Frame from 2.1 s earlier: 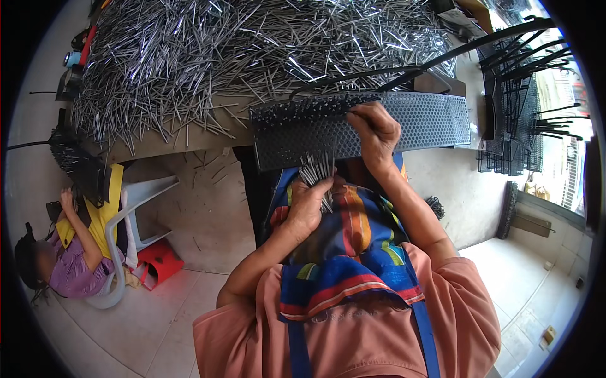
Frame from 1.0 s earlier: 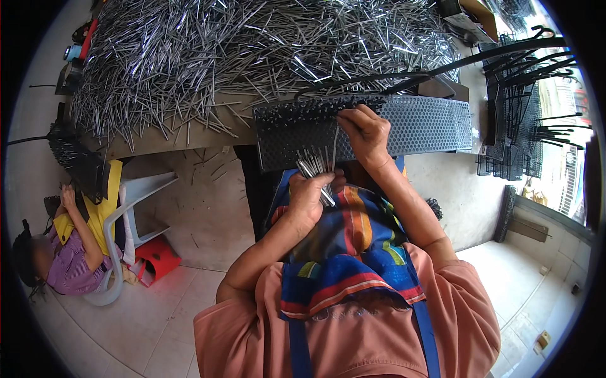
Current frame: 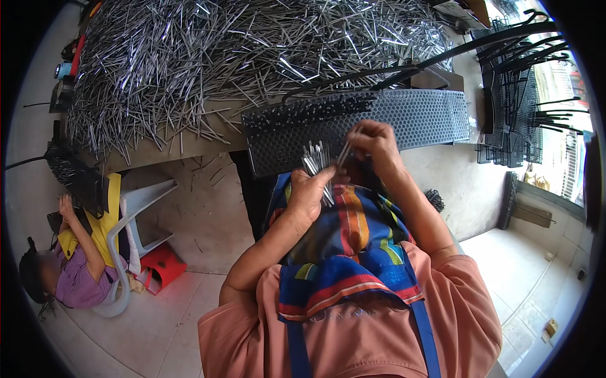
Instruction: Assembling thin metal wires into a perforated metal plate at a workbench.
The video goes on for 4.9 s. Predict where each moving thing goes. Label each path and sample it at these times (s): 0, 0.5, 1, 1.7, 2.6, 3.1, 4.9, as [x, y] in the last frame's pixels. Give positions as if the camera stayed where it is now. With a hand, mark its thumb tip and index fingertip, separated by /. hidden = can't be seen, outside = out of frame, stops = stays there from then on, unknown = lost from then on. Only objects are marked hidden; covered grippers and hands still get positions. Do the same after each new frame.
bundle of thin metal wires: [319, 165] [323, 172] [321, 165] [320, 173] [317, 175] [309, 176] [266, 183]
left hand: [337, 169]/[339, 162] [338, 180]/[340, 170] [335, 170]/[337, 160] [334, 178]/[337, 169] [331, 181]/[331, 174] [326, 182]/[325, 168] [278, 179]/[278, 171]
right hand: [349, 137]/[352, 140] [353, 117]/[354, 112] [345, 122]/[349, 113] [369, 115]/[371, 115] [359, 115]/[361, 107] [323, 165]/[327, 166] [257, 138]/[248, 126]

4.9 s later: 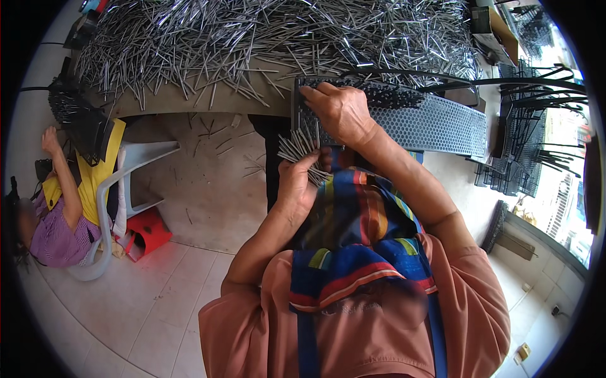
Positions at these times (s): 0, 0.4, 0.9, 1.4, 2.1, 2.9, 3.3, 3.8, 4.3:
bundle of thin metal wires: [303, 153] [303, 154] [319, 166] [301, 156] [283, 140] [283, 139] [282, 139] [284, 136] [304, 121]
perforated metal plate with hook: [394, 117] [394, 117] [394, 117] [394, 117] [394, 117] [394, 117] [394, 117] [403, 119] [409, 107]
left hand: [318, 151]/[318, 144] [319, 151]/[319, 142] [331, 170]/[334, 163] [316, 155]/[319, 152] [295, 137]/[296, 135] [295, 136]/[295, 132] [295, 137]/[294, 131] [298, 133]/[297, 129] [315, 119]/[315, 118]
right hand: [310, 105]/[305, 90] [321, 108]/[314, 95] [352, 101]/[353, 97] [333, 106]/[335, 99] [326, 108]/[327, 101] [333, 118]/[335, 94] [323, 105]/[330, 105] [415, 139]/[433, 124] [438, 113]/[453, 104]

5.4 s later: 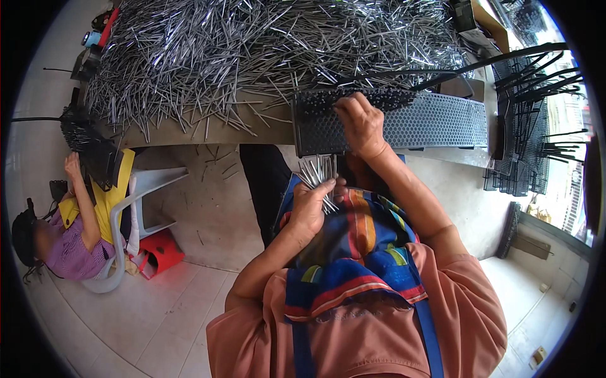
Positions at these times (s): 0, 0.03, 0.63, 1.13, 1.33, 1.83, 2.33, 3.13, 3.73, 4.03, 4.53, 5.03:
bundle of thin metal wires: [319, 176] [319, 176] [318, 164] [322, 171] [331, 175] [326, 161] [325, 163] [333, 163] [336, 160] [334, 170] [339, 172] [340, 169]
left hand: [334, 182]/[338, 175] [334, 180]/[337, 174] [333, 162]/[332, 156] [336, 171]/[340, 169] [340, 177]/[343, 171] [338, 160]/[340, 157] [338, 158]/[339, 151] [343, 162]/[345, 157] [347, 158]/[351, 154] [342, 173]/[348, 166] [346, 182]/[352, 171] [348, 178]/[351, 166]
right hand: [333, 111]/[335, 108] [334, 108]/[336, 106] [323, 119]/[327, 111] [356, 118]/[356, 117] [350, 108]/[352, 103] [335, 115]/[336, 107] [344, 135]/[345, 137] [347, 115]/[347, 109] [345, 145]/[348, 146] [373, 113]/[373, 111] [370, 113]/[370, 107] [367, 116]/[366, 110]

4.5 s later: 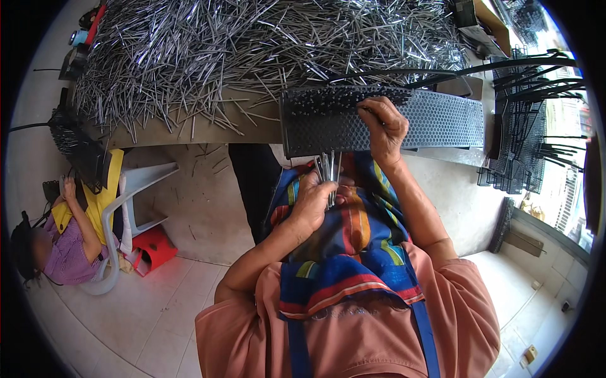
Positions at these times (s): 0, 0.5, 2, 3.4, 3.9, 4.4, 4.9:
bundle of thin metal wires: [329, 173] [330, 170] [320, 169] [297, 169] [298, 169] [299, 167] [306, 172]
left hand: [336, 183]/[343, 172] [338, 179]/[342, 167] [332, 175]/[334, 164] [309, 172]/[311, 161] [308, 169]/[310, 158] [308, 169]/[310, 156] [316, 171]/[322, 161]
right hand: [363, 113]/[362, 107] [359, 116]/[359, 110] [336, 113]/[338, 107] [310, 118]/[310, 113] [297, 119]/[297, 113] [298, 119]/[301, 116] [318, 152]/[320, 152]

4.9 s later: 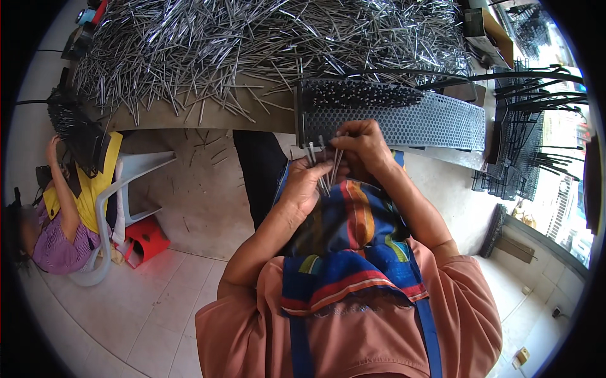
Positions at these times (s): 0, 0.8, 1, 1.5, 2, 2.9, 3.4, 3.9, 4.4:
bundle of thin metal wires: [318, 163] [325, 164] [325, 162] [317, 155] [318, 152] [326, 152] [327, 145] hidden hidden
left hand: [329, 162]/[335, 153] [332, 166]/[337, 158] [330, 165]/[333, 158] [323, 159]/[327, 150] [326, 159]/[332, 154] [327, 158]/[332, 150] [328, 151]/[332, 143] [337, 146]/[339, 140] [335, 148]/[337, 139]
right hand: [333, 143]/[334, 144] [330, 110]/[330, 103] [328, 110]/[329, 103] [331, 116]/[337, 113] [352, 117]/[353, 118] [343, 112]/[345, 105] [350, 111]/[353, 107] [363, 112]/[365, 111] [367, 106]/[368, 104]

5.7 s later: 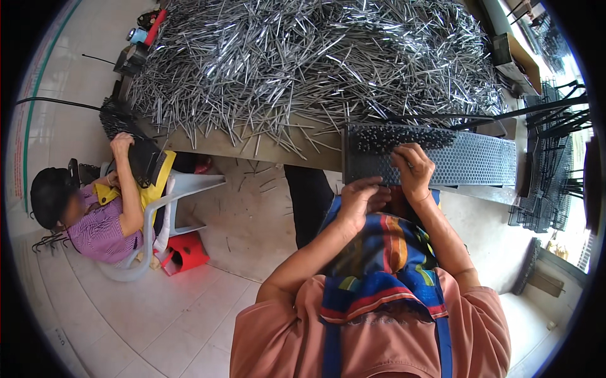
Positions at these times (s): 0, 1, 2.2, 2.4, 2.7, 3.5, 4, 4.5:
bundle of thin metal wires: hidden hidden hidden hidden [250, 55] [302, 20] [322, 66] [324, 61]
left hand: [375, 186]/[379, 178] [334, 153]/[338, 147] [251, 68]/[235, 49] [257, 73]/[242, 60] [253, 69]/[243, 56] [321, 22]/[298, 8] [319, 48]/[321, 47] [326, 48]/[317, 39]
right hand: [395, 156]/[395, 151] [399, 174]/[400, 168] [393, 176]/[393, 171] [394, 175]/[395, 170] [391, 176]/[392, 172] [354, 44]/[337, 48] [355, 49]/[343, 55] [373, 56]/[346, 63]

